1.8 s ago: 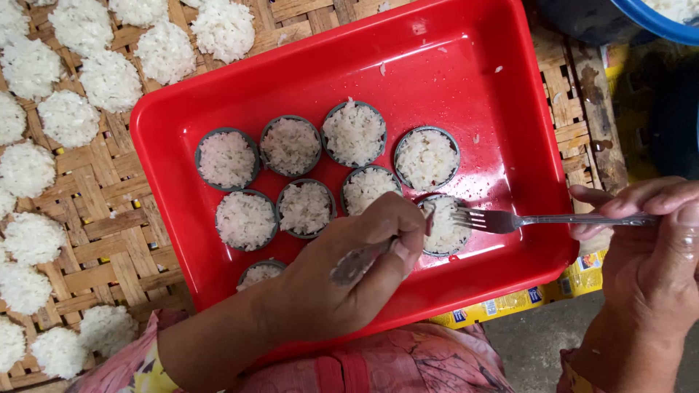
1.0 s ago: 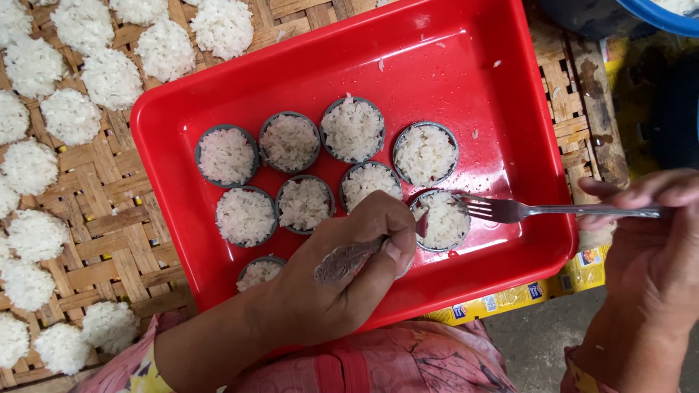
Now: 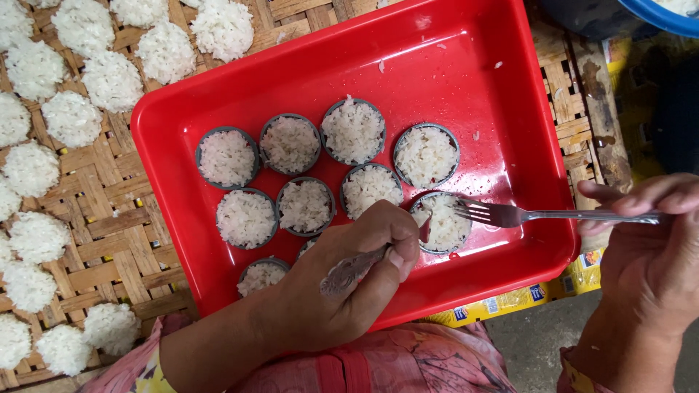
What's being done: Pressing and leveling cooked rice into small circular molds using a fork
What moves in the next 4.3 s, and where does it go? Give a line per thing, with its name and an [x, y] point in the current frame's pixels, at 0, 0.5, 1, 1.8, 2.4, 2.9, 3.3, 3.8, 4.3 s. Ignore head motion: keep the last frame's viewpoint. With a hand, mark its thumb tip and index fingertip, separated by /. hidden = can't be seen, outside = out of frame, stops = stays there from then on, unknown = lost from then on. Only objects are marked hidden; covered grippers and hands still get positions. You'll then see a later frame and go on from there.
metal fork with ornate handle: [378, 253] [365, 264] [354, 244] [353, 243] [352, 244] [318, 255] [277, 281] [293, 291] [295, 285]
metal fork with slim plain handle: [559, 215] [561, 211] [556, 216] [547, 223] [580, 243] [574, 257] [518, 266] [507, 268] [496, 274]
left hand: [403, 248]/[404, 263] [391, 255]/[390, 272] [374, 241]/[373, 256] [373, 242]/[372, 256] [378, 237]/[376, 256] [345, 250]/[348, 264] [303, 271]/[304, 290] [310, 289]/[313, 303] [317, 279]/[314, 300]
right hand: [691, 195]/[670, 208] [666, 203]/[629, 205] [677, 210]/[636, 212] [645, 204]/[610, 211] outside/[668, 232] outside/[643, 254] [607, 257]/[576, 263] [592, 258]/[563, 267] [572, 271]/[543, 274]

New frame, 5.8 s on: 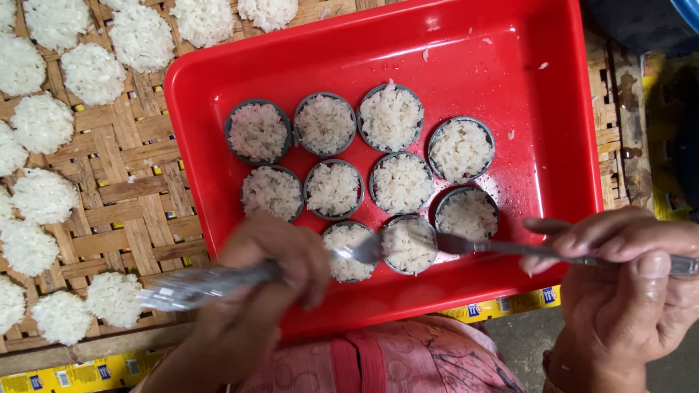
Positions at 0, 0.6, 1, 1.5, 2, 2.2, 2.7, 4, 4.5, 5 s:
metal fork with ornate handle: [271, 270] [226, 236] [218, 247] [212, 238] [179, 247] [169, 256] [214, 250] [250, 252] [258, 250] [253, 248]
metal fork with slim plain handle: [548, 252] [478, 210] [446, 217] [425, 182] [433, 194] [425, 206] [445, 206] [478, 198] [472, 198] [483, 198]
left hand: [308, 270]/[293, 281] [249, 226]/[249, 238] [240, 236]/[237, 249] [233, 226]/[235, 238] [205, 235]/[189, 246] [198, 247]/[179, 257] [232, 240]/[234, 253] [266, 245]/[269, 261] [276, 240]/[280, 255] [267, 237]/[272, 253]
right hand: [652, 255]/[621, 254] [570, 205]/[546, 208] [516, 211]/[493, 215] [506, 184]/[487, 180] [521, 189]/[496, 186] [499, 194]/[479, 197] [531, 199]/[510, 200] [567, 186]/[549, 191] [561, 200]/[538, 195] [571, 189]/[553, 191]

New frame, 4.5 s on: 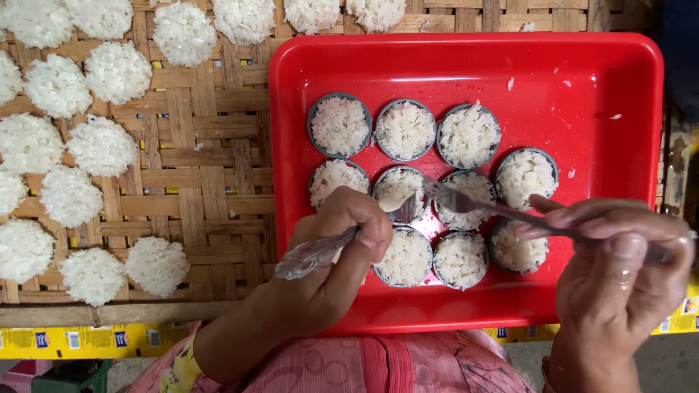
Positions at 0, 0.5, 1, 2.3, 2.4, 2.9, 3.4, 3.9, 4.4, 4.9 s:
metal fork with ornate handle: [349, 235] [338, 232] [321, 242] [237, 222] [233, 223] [224, 231] stops
metal fork with slim plain handle: [537, 222] [546, 223] [549, 227] [473, 187] [449, 184] [426, 182] [428, 190] [419, 198] [421, 218] [437, 217]
left hand: [369, 228]/[371, 243] [353, 224]/[358, 241] [341, 235]/[343, 252] [262, 215]/[263, 222] [260, 217]/[256, 226] [246, 224]/[244, 234] [249, 225]/[249, 237] stops
right hand: [635, 236]/[605, 229] [643, 228]/[617, 228] [657, 233]/[622, 235] [562, 189]/[541, 188] [525, 184]/[499, 183] [502, 179]/[476, 177] [488, 180]/[468, 180] [488, 194]/[463, 196] [483, 211]/[458, 215] [507, 210]/[486, 211]

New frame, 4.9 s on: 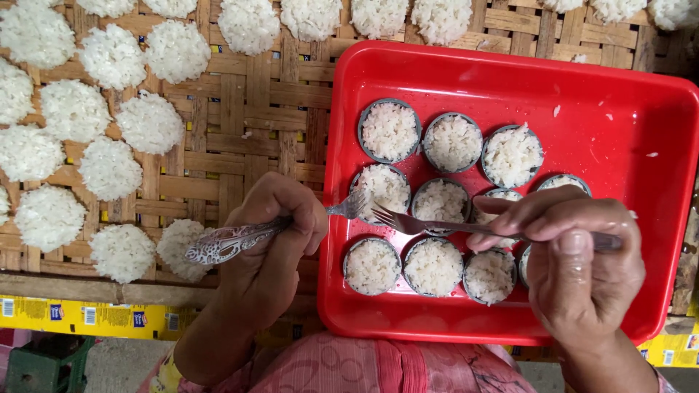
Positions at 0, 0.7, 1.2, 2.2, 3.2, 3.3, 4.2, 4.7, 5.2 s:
metal fork with ornate handle: [282, 223] [281, 226] [283, 217] [238, 232] [273, 208] [309, 178] [436, 153] [449, 166] [436, 164]
metal fork with slim plain handle: [491, 230] [471, 195] [466, 201] [462, 225] [624, 128] [636, 121] [655, 153] [646, 161] [642, 142]
left hand: [304, 218]/[303, 228] [300, 227]/[304, 232] [308, 208]/[306, 221] [274, 228]/[259, 234] [309, 200]/[329, 198] [335, 165]/[373, 169] [454, 148]/[468, 144] [466, 167]/[477, 166] [448, 163]/[462, 161]
right hand: [569, 232]/[545, 230] [546, 204]/[516, 199] [541, 227]/[508, 216] [538, 232]/[506, 235] unknown

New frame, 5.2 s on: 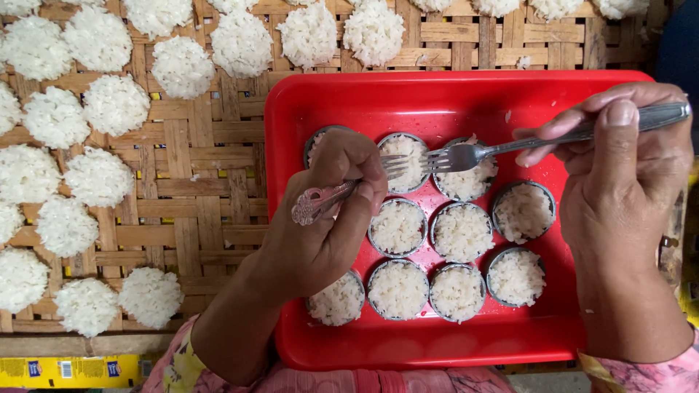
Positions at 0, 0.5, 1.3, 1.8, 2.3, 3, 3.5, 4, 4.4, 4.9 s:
metal fork with ornate handle: [349, 187] [348, 186] [325, 182] [307, 182] [312, 177] [309, 181] [316, 173] [251, 191] [261, 191] [265, 196]
metal fork with slim plain handle: [552, 139] [539, 145] [525, 148] [522, 148] [525, 148] [499, 149] [528, 127] [484, 149] [475, 134] [475, 139]
left hand: [362, 183]/[371, 181] [359, 180]/[369, 182] [338, 177]/[344, 173] [324, 177]/[325, 173] [326, 171]/[329, 169] [324, 174]/[329, 176] [331, 168]/[336, 170] [271, 184]/[270, 178] [276, 185]/[283, 183] [282, 186]/[285, 192]
right hand: [620, 101]/[604, 109] [608, 111]/[589, 115] [586, 109]/[569, 115] [584, 115]/[561, 120] [600, 116]/[580, 117] [559, 122]/[542, 122] [622, 107]/[596, 105] [535, 135]/[524, 132] [534, 118]/[520, 117] [531, 120]/[517, 123]

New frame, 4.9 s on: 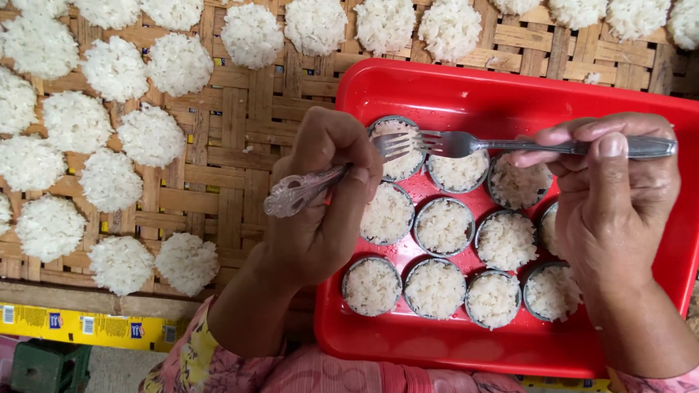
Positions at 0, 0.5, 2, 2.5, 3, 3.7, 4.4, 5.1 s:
metal fork with ornate handle: [341, 171] [336, 171] [321, 171] [311, 175] [318, 171] [290, 166] [286, 161] [413, 177]
metal fork with slim plain handle: [544, 146] [556, 154] [518, 163] [527, 169] [528, 169] [506, 165] [483, 160] [662, 205]
left hand: [359, 164]/[362, 170] [354, 165]/[360, 173] [337, 166]/[342, 175] [331, 162]/[337, 175] [334, 162]/[342, 172] [307, 161]/[311, 164] [304, 155]/[313, 157] [439, 172]/[466, 182]
right hand: [613, 135]/[594, 136] [631, 144]/[611, 145] [579, 153]/[566, 153] [588, 157]/[573, 158] [588, 156]/[575, 157] [568, 153]/[551, 152] [538, 161]/[520, 163] outside

